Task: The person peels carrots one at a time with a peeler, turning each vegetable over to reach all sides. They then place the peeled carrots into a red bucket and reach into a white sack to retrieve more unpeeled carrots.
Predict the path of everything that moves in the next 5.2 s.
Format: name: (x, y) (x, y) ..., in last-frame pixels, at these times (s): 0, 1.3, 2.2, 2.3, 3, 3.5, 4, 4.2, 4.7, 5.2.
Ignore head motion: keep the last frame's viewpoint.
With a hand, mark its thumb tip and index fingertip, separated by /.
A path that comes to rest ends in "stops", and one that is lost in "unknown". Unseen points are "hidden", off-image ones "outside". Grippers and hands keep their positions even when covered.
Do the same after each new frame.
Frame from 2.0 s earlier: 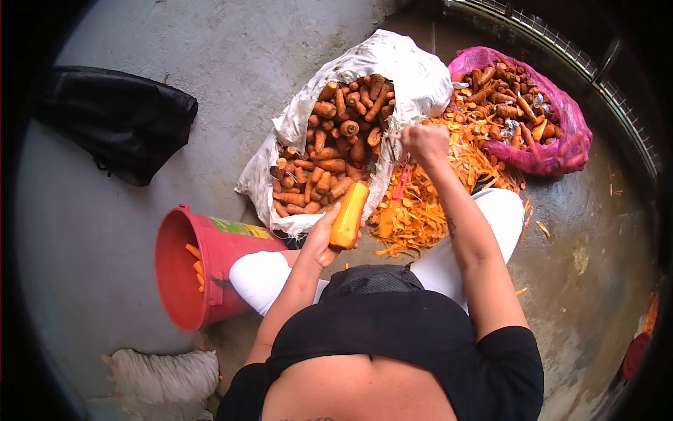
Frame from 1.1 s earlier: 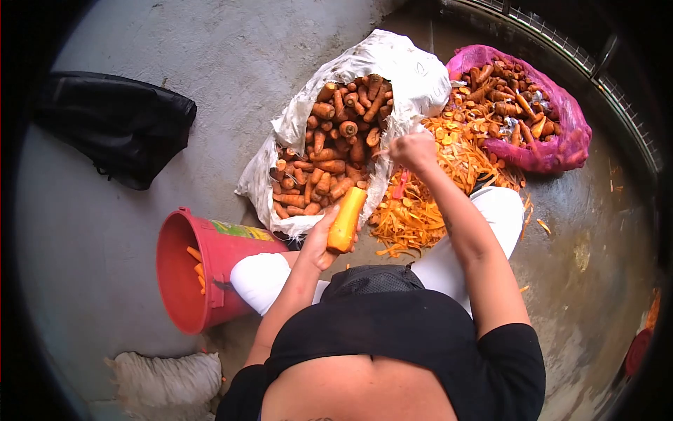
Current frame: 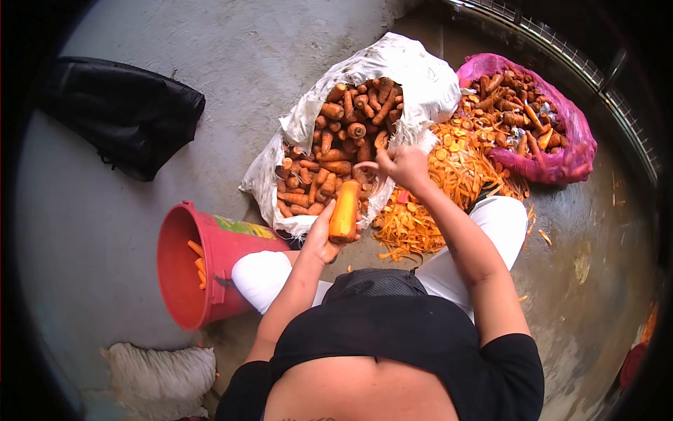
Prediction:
large peeled carrot: (344, 212) (351, 207) (338, 214) (340, 214) (330, 214) (334, 219) stops
pale pink Y-shaped peeler: (370, 175) (355, 225) (345, 223) (346, 224) (354, 190) (361, 170) (339, 229) (340, 226) (355, 190) (357, 171)
left hand: (333, 200)/(351, 204) (340, 199)/(358, 200) (324, 202)/(340, 199) (326, 203)/(342, 201) (317, 203)/(337, 200) (322, 208)/(342, 210) (322, 201)/(339, 200) (324, 203)/(342, 203) (317, 202)/(337, 200) (324, 203)/(343, 206)
right hand: (380, 151)/(386, 170) (353, 195)/(366, 204) (341, 194)/(359, 204) (340, 196)/(358, 204) (353, 165)/(360, 180) (364, 149)/(378, 163) (334, 197)/(350, 207) (334, 195)/(348, 204) (354, 165)/(366, 182) (362, 150)/(376, 165)

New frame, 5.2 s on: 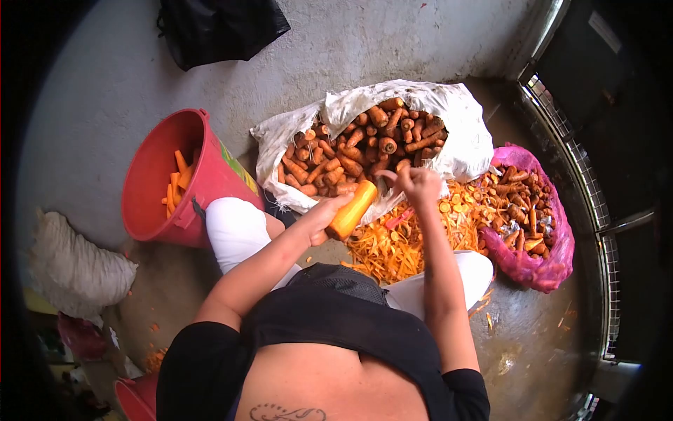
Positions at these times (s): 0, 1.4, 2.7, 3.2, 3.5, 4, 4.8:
pale pink Y-shaped peeler: (389, 182) (354, 226) (401, 181) (358, 223) (412, 182) (357, 220) (370, 203)
right hand: (404, 168)/(406, 187) (364, 197)/(372, 210) (419, 167)/(418, 185) (374, 192)/(379, 207) (424, 169)/(423, 188) (371, 192)/(376, 207) (386, 178)/(389, 192)

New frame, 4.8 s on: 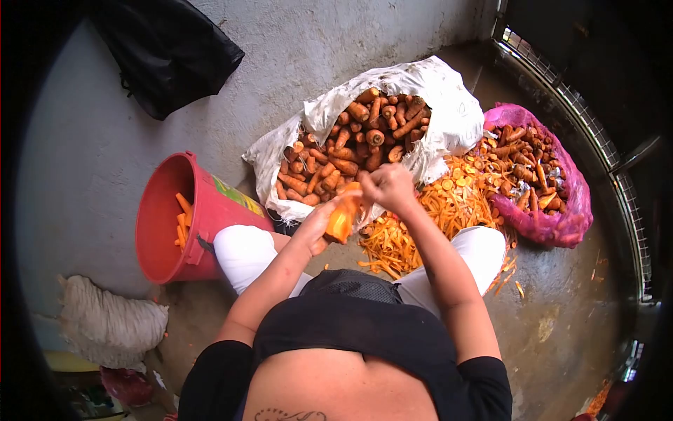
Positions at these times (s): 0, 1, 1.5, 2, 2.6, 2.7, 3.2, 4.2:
pale pink Y-shaped peeler: (356, 202) (395, 162) (353, 207) (399, 171) (361, 201) (389, 173) (349, 230) (367, 205)
right hand: (365, 173)/(373, 186) (402, 146)/(407, 169) (365, 176)/(379, 194) (407, 155)/(401, 175) (374, 174)/(383, 192) (401, 153)/(410, 172) (356, 198)/(368, 211) (376, 177)/(381, 192)

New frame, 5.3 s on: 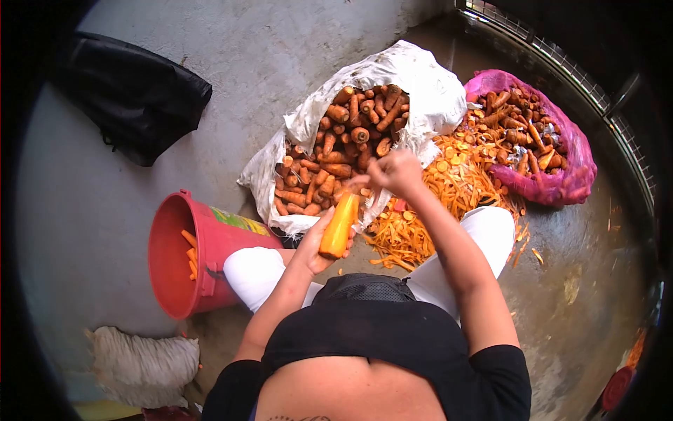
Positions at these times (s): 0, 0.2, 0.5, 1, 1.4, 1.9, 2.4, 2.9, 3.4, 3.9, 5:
large peeled carrot: (340, 226) (335, 228) (337, 223) (335, 230) (339, 230) (335, 230) (337, 227) (328, 226) (334, 222) (332, 227) (321, 221)
pale pink Y-shaped peeler: (361, 187) (389, 159) (343, 233) (390, 157) (345, 232) (405, 173) (352, 198) (415, 167) (345, 218) (361, 177) (403, 165)
left hand: (329, 208)/(350, 214) (324, 209)/(346, 215) (326, 206)/(344, 208) (328, 212)/(353, 218) (328, 210)/(348, 218) (325, 213)/(346, 222) (329, 208)/(345, 220) (320, 209)/(340, 219) (322, 202)/(342, 213) (319, 208)/(344, 218) (303, 202)/(333, 207)
right hand: (375, 162)/(385, 179) (393, 144)/(399, 163) (346, 201)/(361, 212) (397, 139)/(404, 160) (348, 199)/(364, 212) (413, 158)/(422, 172) (360, 172)/(371, 185) (425, 155)/(429, 170) (345, 187)/(360, 198) (372, 152)/(375, 169) (414, 146)/(423, 166)

